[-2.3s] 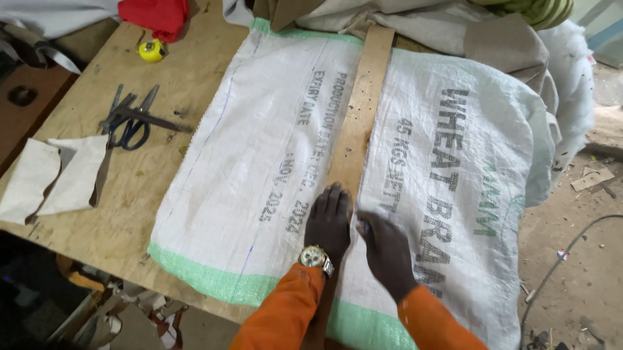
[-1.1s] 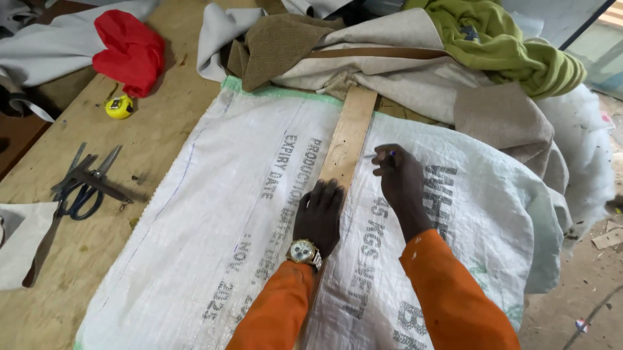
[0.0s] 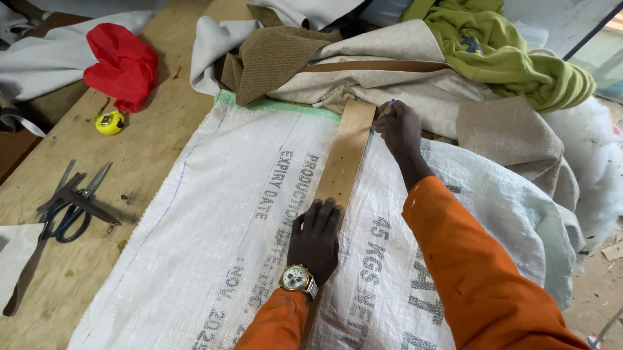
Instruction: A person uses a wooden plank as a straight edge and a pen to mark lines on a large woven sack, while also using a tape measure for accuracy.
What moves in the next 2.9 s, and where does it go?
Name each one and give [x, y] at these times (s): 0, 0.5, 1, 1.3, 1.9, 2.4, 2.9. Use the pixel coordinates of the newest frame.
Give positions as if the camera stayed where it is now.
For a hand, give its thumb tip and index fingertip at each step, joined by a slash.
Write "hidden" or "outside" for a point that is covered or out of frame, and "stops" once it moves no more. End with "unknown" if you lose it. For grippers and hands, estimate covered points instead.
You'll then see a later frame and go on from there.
wooden plank: [329, 199] [330, 197] [331, 199] [332, 200] [301, 282] [249, 287] outside
blue ballpoint pen: [386, 109] [383, 126] [366, 196] outside outside outside outside
left hand: [335, 232]/[340, 208] [335, 230]/[340, 206] [335, 229]/[339, 207] [334, 232]/[338, 209] outside/[264, 342] outside outside
right hand: [386, 112]/[379, 112] [381, 127]/[374, 127] [367, 189]/[362, 193] [338, 330]/[327, 327] outside outside outside

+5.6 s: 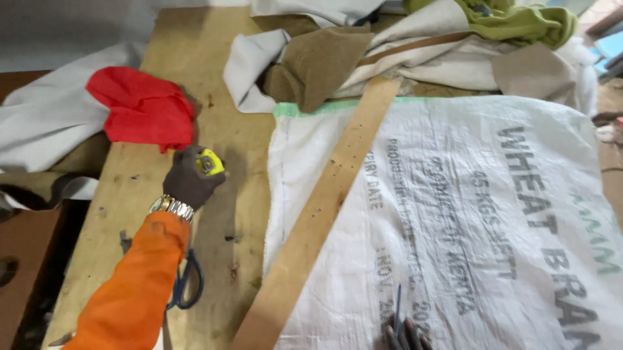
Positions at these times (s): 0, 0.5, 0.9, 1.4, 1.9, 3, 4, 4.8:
blue ballpoint pen: [398, 306] [470, 346] outside outside outside outside outside outside
yellow tape measure: [208, 163] outside outside outside outside outside outside outside
left hand: [224, 176]/[202, 151] outside/[454, 349] outside outside outside outside outside outside
right hand: [393, 321]/[388, 326] outside/[458, 346] outside outside outside outside outside outside

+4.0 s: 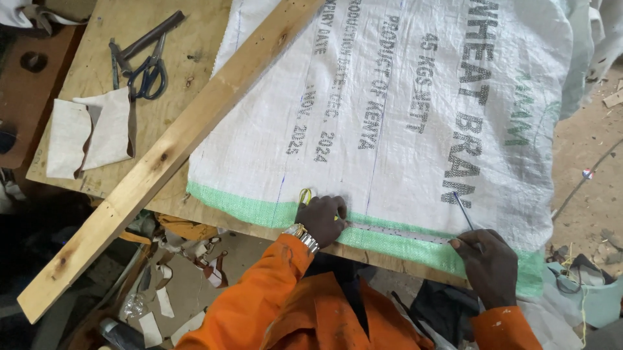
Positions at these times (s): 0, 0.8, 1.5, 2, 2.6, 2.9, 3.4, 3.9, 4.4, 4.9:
blue ballpoint pen: [467, 218] [503, 255] [501, 276] [497, 280] stops
right hand: [453, 241]/[460, 241] [500, 251]/[497, 251] [476, 255]/[479, 259] [472, 258]/[474, 263] [470, 260]/[474, 267] [471, 260]/[474, 267] [471, 261]/[475, 269] [469, 257]/[472, 262] [469, 258]/[472, 264] [471, 262]/[475, 268]

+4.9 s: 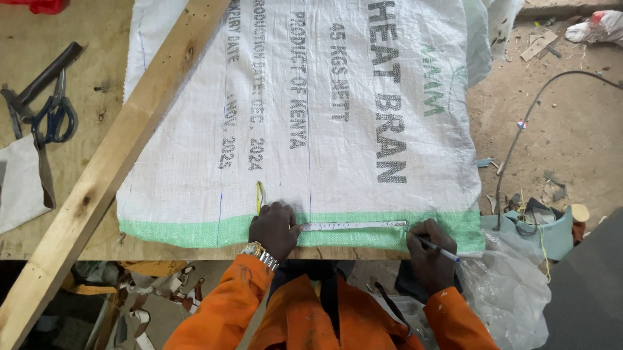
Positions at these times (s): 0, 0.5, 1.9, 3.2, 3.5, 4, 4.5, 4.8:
blue ballpoint pen: [436, 248] [435, 245] [414, 247] [391, 130] [392, 137] [395, 137] [413, 119] [417, 112]
yellow tape measure: [285, 227] [286, 227] [273, 150] [280, 101] [284, 100] [283, 109] [284, 116] [282, 120]
left hand: [301, 226]/[292, 227] [302, 227]/[292, 227] [292, 143]/[283, 146] [297, 99]/[291, 100] [297, 99]/[294, 101] [298, 107]/[291, 109] [297, 113]/[294, 112] [297, 117]/[295, 117]
right hand: [412, 235]/[415, 241] [409, 230]/[412, 235] [404, 220]/[407, 205] [387, 121]/[389, 98] [383, 126]/[388, 105] [380, 127]/[390, 108] [404, 102]/[402, 92] [403, 93]/[401, 81]

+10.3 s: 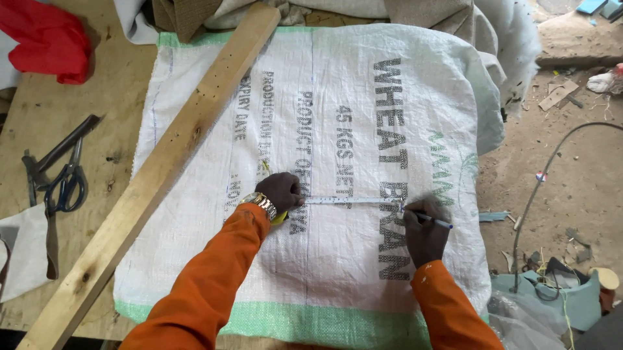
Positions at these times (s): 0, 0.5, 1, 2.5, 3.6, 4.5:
blue ballpoint pen: [429, 219] [430, 223] [415, 217] [417, 206] [429, 95] [420, 79]
yellow tape measure: [279, 214] [281, 214] [269, 157] [280, 112] stops
left hand: [301, 204]/[294, 201] [303, 203]/[296, 199] [296, 139]/[288, 143] [302, 98]/[295, 96] stops
right hand: [408, 210]/[408, 206] [417, 198]/[414, 191] [409, 196]/[410, 189] [407, 188]/[410, 183] [408, 87]/[410, 83] [402, 76]/[400, 78]

